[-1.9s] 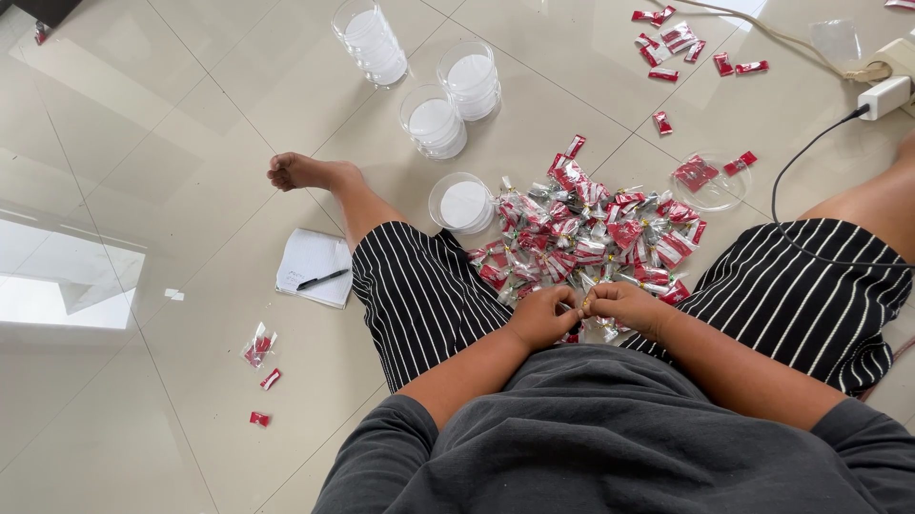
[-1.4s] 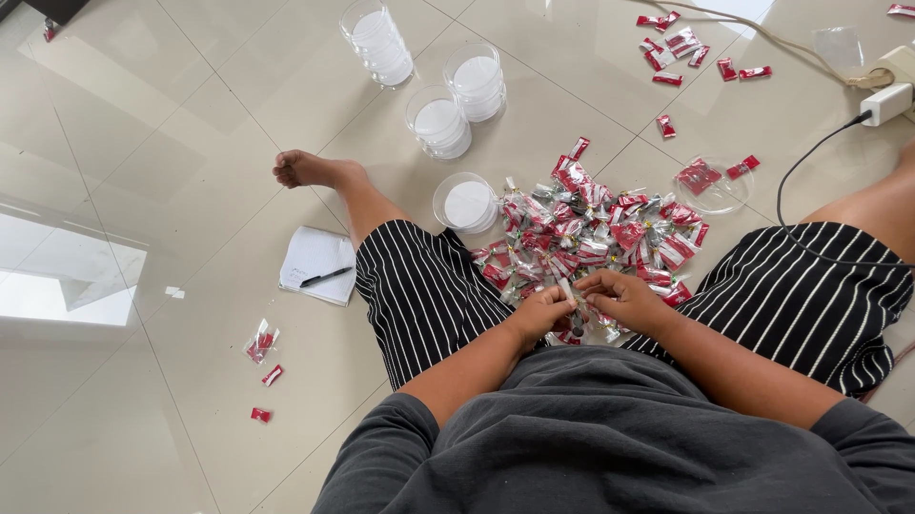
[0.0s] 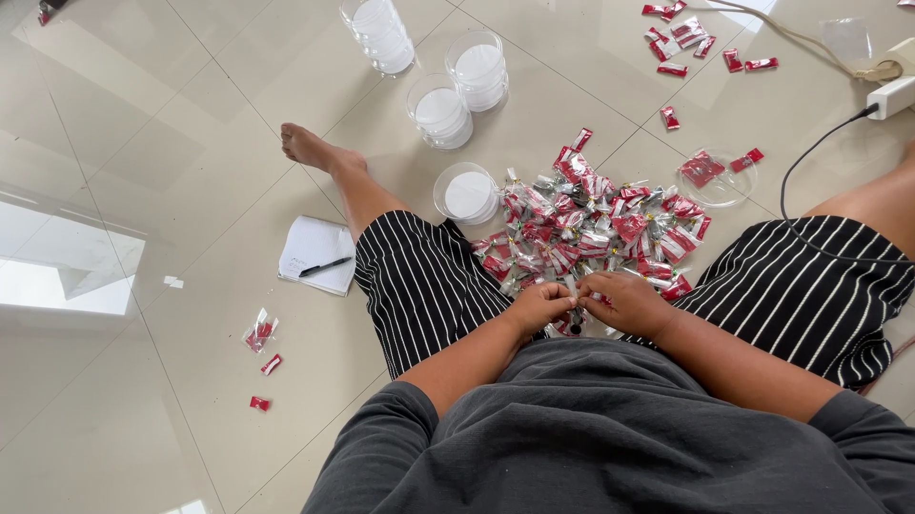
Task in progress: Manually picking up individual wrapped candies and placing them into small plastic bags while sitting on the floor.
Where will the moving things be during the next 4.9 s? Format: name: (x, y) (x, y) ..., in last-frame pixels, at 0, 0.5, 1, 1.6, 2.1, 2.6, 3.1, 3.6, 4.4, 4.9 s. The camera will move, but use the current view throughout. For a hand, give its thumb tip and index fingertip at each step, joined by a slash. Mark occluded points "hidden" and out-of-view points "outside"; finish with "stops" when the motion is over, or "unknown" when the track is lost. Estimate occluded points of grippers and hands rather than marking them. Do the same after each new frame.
clear candy bag with gold twist tie: (576, 303) (576, 300) (585, 301) (593, 310) (584, 309) (578, 303) (578, 301) stops
right hand: (584, 301)/(586, 302) (585, 306)/(585, 302) (592, 304)/(598, 306) (605, 312)/(597, 316) (595, 312)/(589, 304) (586, 303)/(586, 303) (587, 299)/(590, 306) (585, 299)/(589, 305) (593, 296)/(582, 290) (588, 301)/(582, 297)

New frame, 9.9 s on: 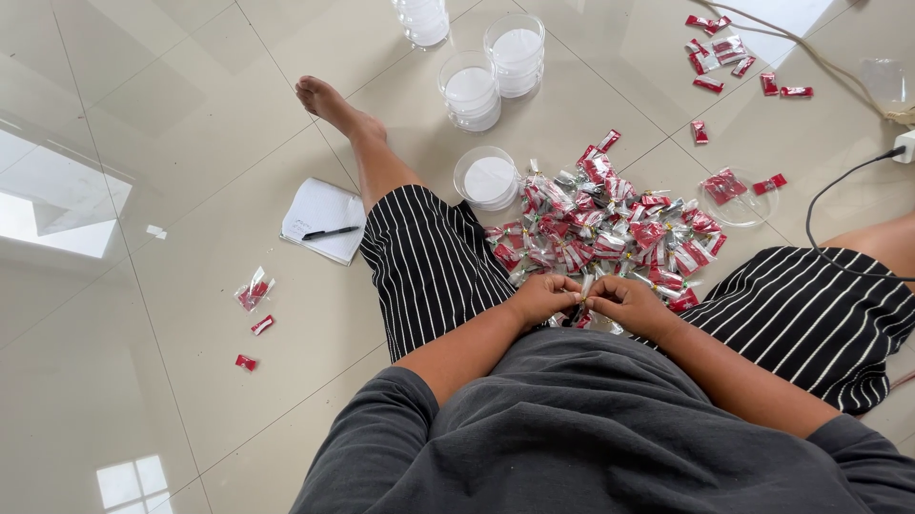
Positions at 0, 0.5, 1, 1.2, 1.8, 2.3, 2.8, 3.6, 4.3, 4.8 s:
clear candy bag with gold twist tie: (583, 297) (585, 298) (587, 293) (589, 292) (586, 296) (585, 297) (584, 292) (483, 169) stops
left hand: (578, 297)/(582, 289) (581, 295)/(588, 284) (581, 289)/(575, 287) (582, 295)/(582, 290) (581, 292)/(582, 289) (582, 295)/(584, 289) (578, 288)/(580, 283) (480, 160)/(473, 147) (485, 174)/(461, 138) (485, 176)/(452, 141)
right hand: (591, 305)/(592, 307) (590, 297)/(587, 295) (591, 291)/(592, 290) (590, 294)/(593, 292) (588, 297)/(591, 293) (587, 297)/(590, 294) (591, 292)/(592, 285) (609, 286)/(600, 283) (607, 279)/(601, 279) (617, 262)/(614, 260)

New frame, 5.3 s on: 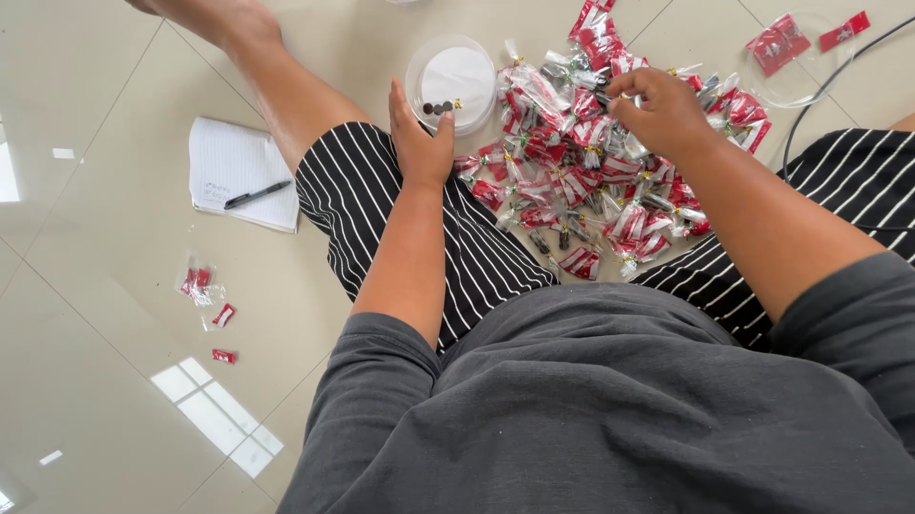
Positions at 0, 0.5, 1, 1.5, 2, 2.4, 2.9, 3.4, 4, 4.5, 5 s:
clear candy bag with green twist tie: hidden (590, 87) (582, 124) (558, 207) (530, 238) (517, 254) (595, 305) (650, 365) (676, 396) (678, 372) (678, 362)
left hand: (446, 118)/(393, 83) (455, 120)/(414, 75) (492, 129)/(474, 84) (563, 232)/(566, 233) (540, 253)/(543, 260) (530, 290)/(526, 295) (585, 354)/(587, 317) (634, 416)/(630, 392) (659, 447)/(652, 438) (655, 416)/(659, 398) (658, 407)/(661, 378)
right hand: (616, 110)/(613, 98) (587, 99)/(592, 99) (628, 147)/(619, 156) (583, 241)/(586, 251) (563, 268)/(561, 261) (603, 356)/(573, 299) (697, 425)/(677, 373) (706, 447)/(694, 396) (714, 431)/(708, 414) (705, 428)/(709, 413) (703, 415)/(705, 388)

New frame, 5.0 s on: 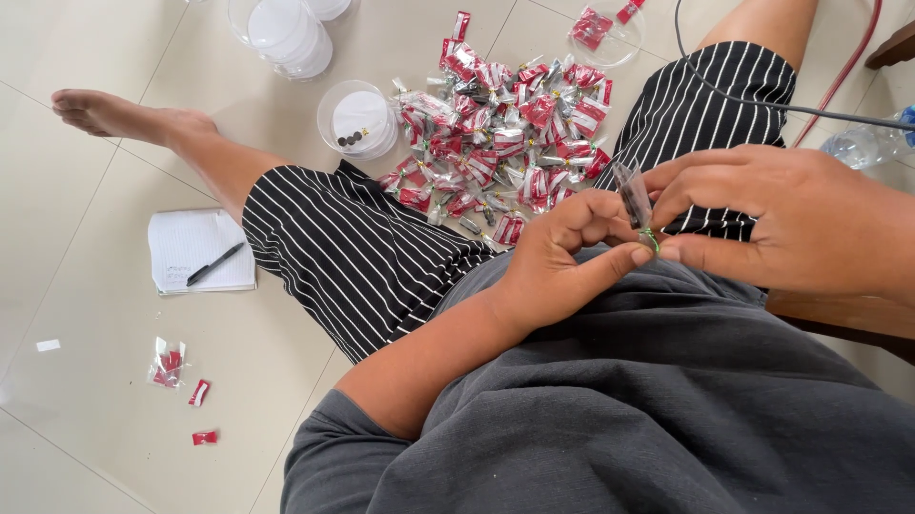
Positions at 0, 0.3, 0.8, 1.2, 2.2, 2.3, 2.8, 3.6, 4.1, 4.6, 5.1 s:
clear candy bag with green twist tie: (636, 207) (638, 218) (646, 206) (634, 201) (642, 197) (644, 200) (640, 202) (640, 186) (647, 214) (661, 215) (629, 188)
left hand: (635, 259)/(626, 225) (641, 264)/(626, 237) (637, 262)/(631, 224) (631, 255)/(622, 231) (631, 253)/(627, 226) (632, 256)/(631, 230) (638, 271)/(634, 229) (617, 233)/(620, 218) (631, 245)/(631, 235) (634, 248)/(645, 240) (618, 229)/(621, 219)
right hand: (682, 255)/(672, 228) (683, 253)/(677, 240) (693, 243)/(692, 237) (668, 270)/(671, 228) (671, 264)/(680, 224) (680, 248)/(686, 236) (679, 245)/(678, 236) (670, 232)/(678, 223) (670, 237)/(641, 203) (670, 247)/(642, 237) (677, 222)/(689, 191)

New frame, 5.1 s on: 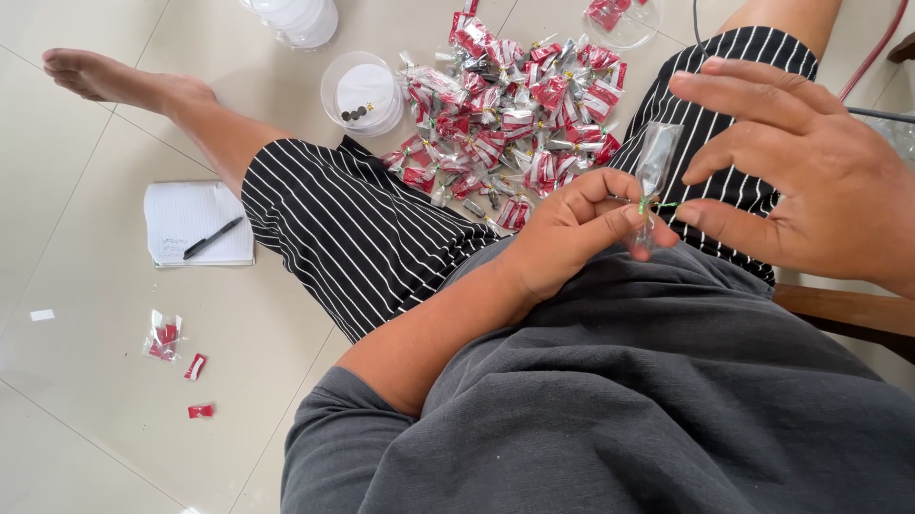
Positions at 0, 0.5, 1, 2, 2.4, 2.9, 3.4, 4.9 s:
clear candy bag with green twist tie: (652, 174) (681, 202) (680, 195) (693, 240) (648, 191) (655, 201) (653, 192) (636, 174)
left hand: (637, 216)/(640, 207) (655, 241)/(655, 228) (659, 241)/(651, 230) (668, 258)/(664, 244) (642, 221)/(643, 222) (646, 227)/(651, 231) (643, 221)/(642, 225) (637, 222)/(626, 215)
right hand: (698, 213)/(714, 181) (678, 242)/(696, 210) (693, 229)/(699, 224) (701, 250)/(696, 263) (697, 238)/(679, 216) (706, 225)/(689, 227) (688, 245)/(685, 227) (691, 223)/(679, 206)

